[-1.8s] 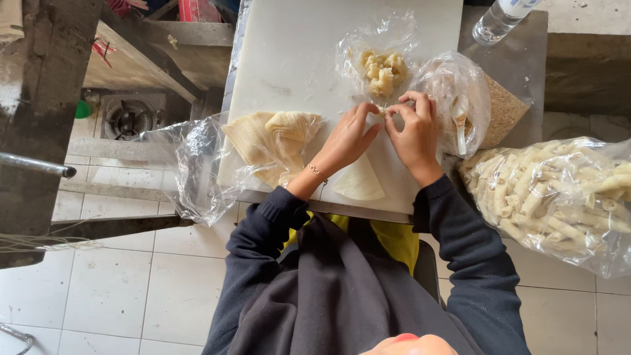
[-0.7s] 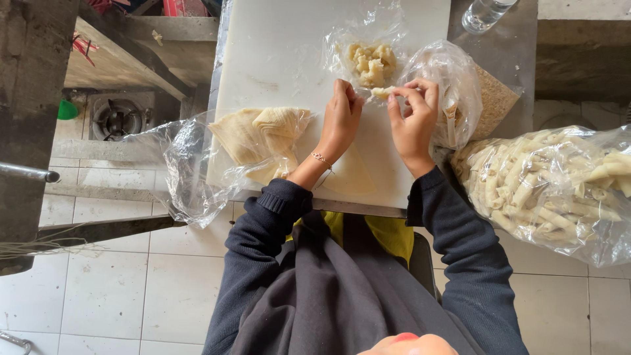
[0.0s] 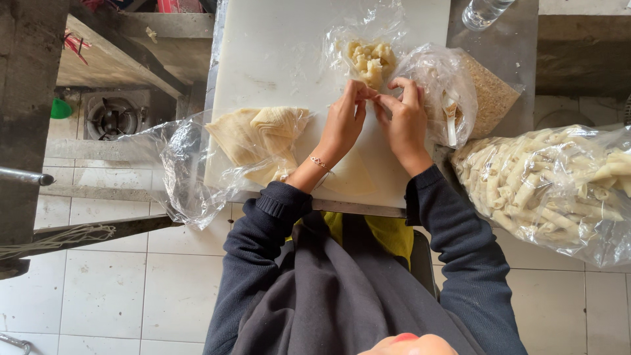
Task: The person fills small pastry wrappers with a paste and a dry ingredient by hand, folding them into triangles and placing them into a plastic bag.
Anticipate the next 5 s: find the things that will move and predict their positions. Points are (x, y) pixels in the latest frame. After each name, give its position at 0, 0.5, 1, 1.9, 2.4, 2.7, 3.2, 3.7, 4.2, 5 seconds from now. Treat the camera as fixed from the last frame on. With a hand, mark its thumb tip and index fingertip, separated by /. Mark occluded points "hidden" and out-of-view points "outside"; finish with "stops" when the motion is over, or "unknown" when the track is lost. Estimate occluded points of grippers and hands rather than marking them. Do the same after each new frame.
white plastic spoon: (451, 120) (451, 120) (451, 120) (451, 120) (451, 120) (444, 120) (454, 119) (458, 132) (418, 168) (367, 189)
left hand: (363, 101)/(362, 89) (362, 107)/(366, 95) (337, 174)/(340, 165) (336, 192)/(337, 185) (334, 195)/(336, 187) (334, 193)/(335, 186) (332, 193)/(334, 186) (329, 200)/(336, 186) (336, 191)/(339, 186) (336, 198)/(340, 189)
right hand: (379, 104)/(377, 97) (380, 115)/(377, 107) (378, 173)/(349, 160) (387, 153)/(353, 135) (426, 140)/(411, 114) (438, 149)/(445, 120) (454, 132)/(458, 121) (460, 153)/(463, 143) (438, 193)/(437, 184) (394, 205)/(388, 206)

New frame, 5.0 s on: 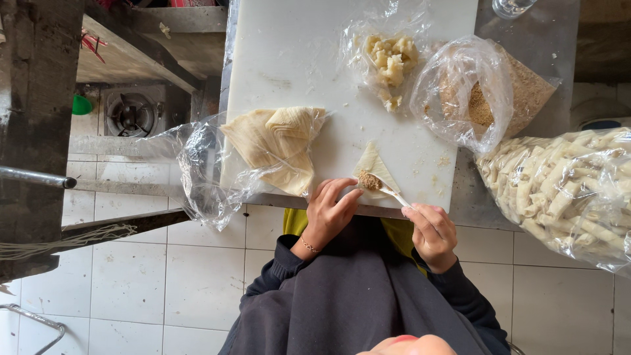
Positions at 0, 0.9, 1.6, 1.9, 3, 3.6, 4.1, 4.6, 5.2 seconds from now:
triangular pastry wrapper: (373, 174) (376, 176) (373, 173) (374, 170) (375, 169) (374, 158) stops
white plastic spoon: (385, 189) (481, 121) (483, 126) stops
left hand: (352, 198)/(358, 189) (355, 201)/(369, 195) (356, 202)/(372, 193) (364, 199)/(368, 187) (371, 187)/(370, 182) (372, 174)/(372, 170) (365, 181)/(373, 174) (365, 178)/(373, 170) (369, 173)/(371, 160)
right hand: (413, 207)/(407, 208) (481, 143)/(483, 133) (386, 198)/(385, 181) (380, 205)/(377, 186) (383, 183)/(386, 177) (382, 169)/(385, 167) (386, 188)/(381, 174) (380, 179)/(378, 169) (382, 173)/(377, 160)

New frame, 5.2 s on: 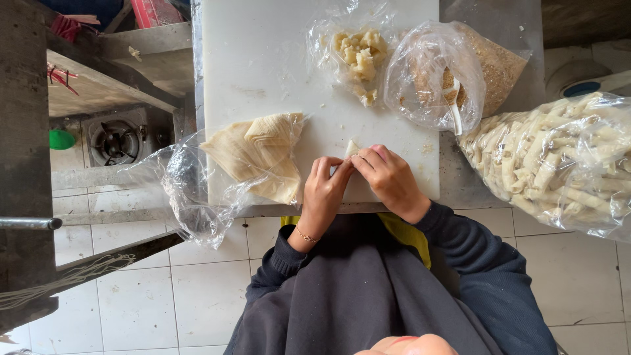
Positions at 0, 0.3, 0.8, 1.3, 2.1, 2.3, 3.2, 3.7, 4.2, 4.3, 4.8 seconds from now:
triangular pastry wrapper: (352, 153) (352, 151) (351, 150) (350, 150) (351, 144) (355, 137) (384, 179) outside hidden hidden hidden
large plastic bag of pastry rolls: (552, 160) (552, 160) (552, 160) (552, 160) (552, 160) (552, 160) (552, 160) (552, 160) (574, 153) stops
left hand: (350, 169)/(349, 156) (348, 168)/(349, 153) (348, 166)/(346, 151) (348, 167)/(347, 152) (346, 162)/(343, 138) (337, 154)/(339, 126) (373, 186)/(379, 177) (480, 210)/(506, 194) (529, 144)/(561, 133) (547, 149)/(558, 137) (575, 145)/(570, 99)
right hand: (362, 168)/(355, 155) (362, 165)/(354, 155) (362, 161)/(352, 151) (358, 162)/(353, 148) (371, 150)/(356, 126) (380, 146)/(363, 122) (401, 193)/(420, 168) outside outside outside outside

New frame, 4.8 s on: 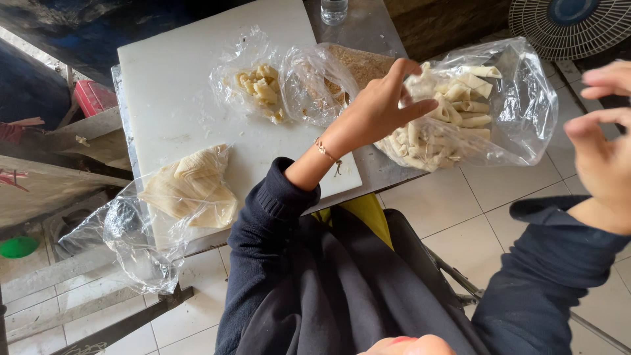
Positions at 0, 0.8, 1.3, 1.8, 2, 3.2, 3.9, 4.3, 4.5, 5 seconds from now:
large plastic bag of pastry rolls: (458, 113) (444, 127) (439, 92) (439, 102) (439, 100) (396, 132) stops
plastic bag of pastry wrappers: (171, 200) (171, 200) (171, 200) (171, 200) (171, 200) (171, 200) (159, 226) (150, 225) (163, 221) (149, 228)
left hand: (432, 104)/(418, 72) (417, 115)/(428, 63) (400, 15)/(403, 2) (392, 49)/(396, 27) (382, 56)/(384, 35) (129, 293)/(130, 289) (157, 263)/(154, 263) (153, 244)/(156, 235) (193, 239)/(201, 230) (190, 246)/(200, 230)
right hand: (546, 123)/(574, 91) (571, 73)/(559, 102) outside/(557, 23) (588, 132)/(574, 124) (574, 139)/(569, 129) (314, 179)/(308, 176) (306, 182)/(299, 179) stops

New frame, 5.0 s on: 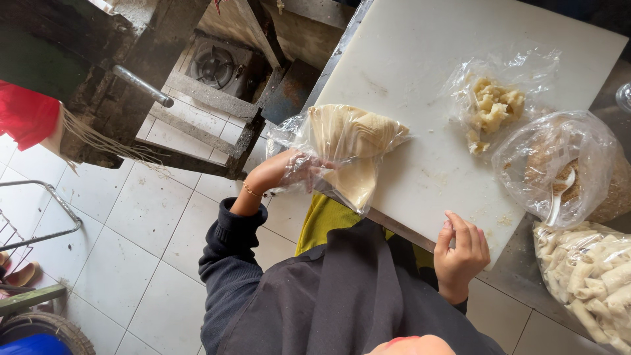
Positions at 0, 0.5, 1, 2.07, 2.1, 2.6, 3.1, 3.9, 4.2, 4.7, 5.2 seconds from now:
plastic bag of pastry wrappers: (340, 151) (340, 151) (338, 154) (323, 137) stops
small stack of triangular wrappers: hidden hidden hidden (216, 158) (208, 157) (417, 184) (445, 162) (462, 156) (457, 155) (460, 158) (461, 158)
triangular pastry wrapper: hidden hidden hidden hidden hidden hidden hidden hidden (545, 144) (491, 188) (494, 193)
left hand: (320, 173)/(334, 167) (334, 184)/(334, 167) (339, 181)/(340, 164) (200, 178)/(184, 163) (193, 180)/(176, 166) (423, 160)/(437, 158) (461, 138)/(474, 128) (444, 173)/(446, 164) (439, 178)/(443, 167) (440, 176)/(442, 166) (442, 171)/(440, 165)
right hand: (451, 221)/(449, 214) (450, 221)/(448, 215) (450, 222)/(447, 215) (450, 225)/(448, 217) (451, 225)/(449, 218) (467, 234)/(470, 222) (476, 208)/(477, 192) (471, 177)/(474, 173) (523, 175)/(528, 171) (473, 221)/(476, 215) (467, 225)/(480, 216)

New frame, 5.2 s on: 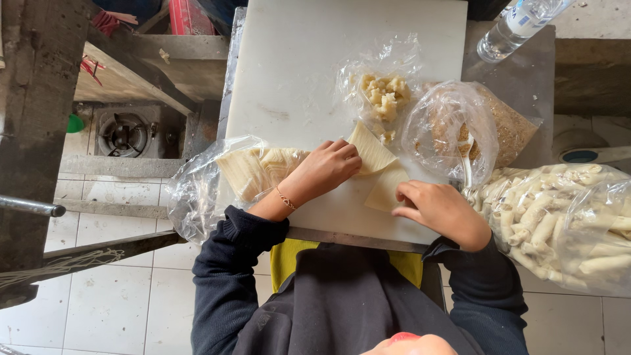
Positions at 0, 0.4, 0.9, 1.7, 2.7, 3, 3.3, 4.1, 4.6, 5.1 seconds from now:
triangular pastry wrapper: (387, 191) (388, 206) (388, 206) (388, 206) hidden hidden hidden hidden hidden hidden
triangular pastry wrapper: hidden hidden (390, 180) (396, 194) (400, 203) (400, 203) (400, 202) (394, 207) stops
left hand: (355, 172)/(352, 168) (356, 161)/(353, 158) (365, 183)/(359, 174) (366, 173)/(365, 168) (377, 219)/(377, 208) (378, 215)/(377, 205) (377, 216)/(378, 204) (364, 175)/(362, 160) (359, 174)/(359, 164) (352, 148)/(349, 142)
right hand: (396, 213)/(404, 199) (389, 177)/(391, 160) (406, 191)/(408, 181) (415, 224)/(417, 210) (411, 237)/(410, 230) (411, 235)/(409, 229) (411, 241)/(405, 231) (427, 239)/(413, 228) (428, 224)/(415, 214) (394, 181)/(387, 166)

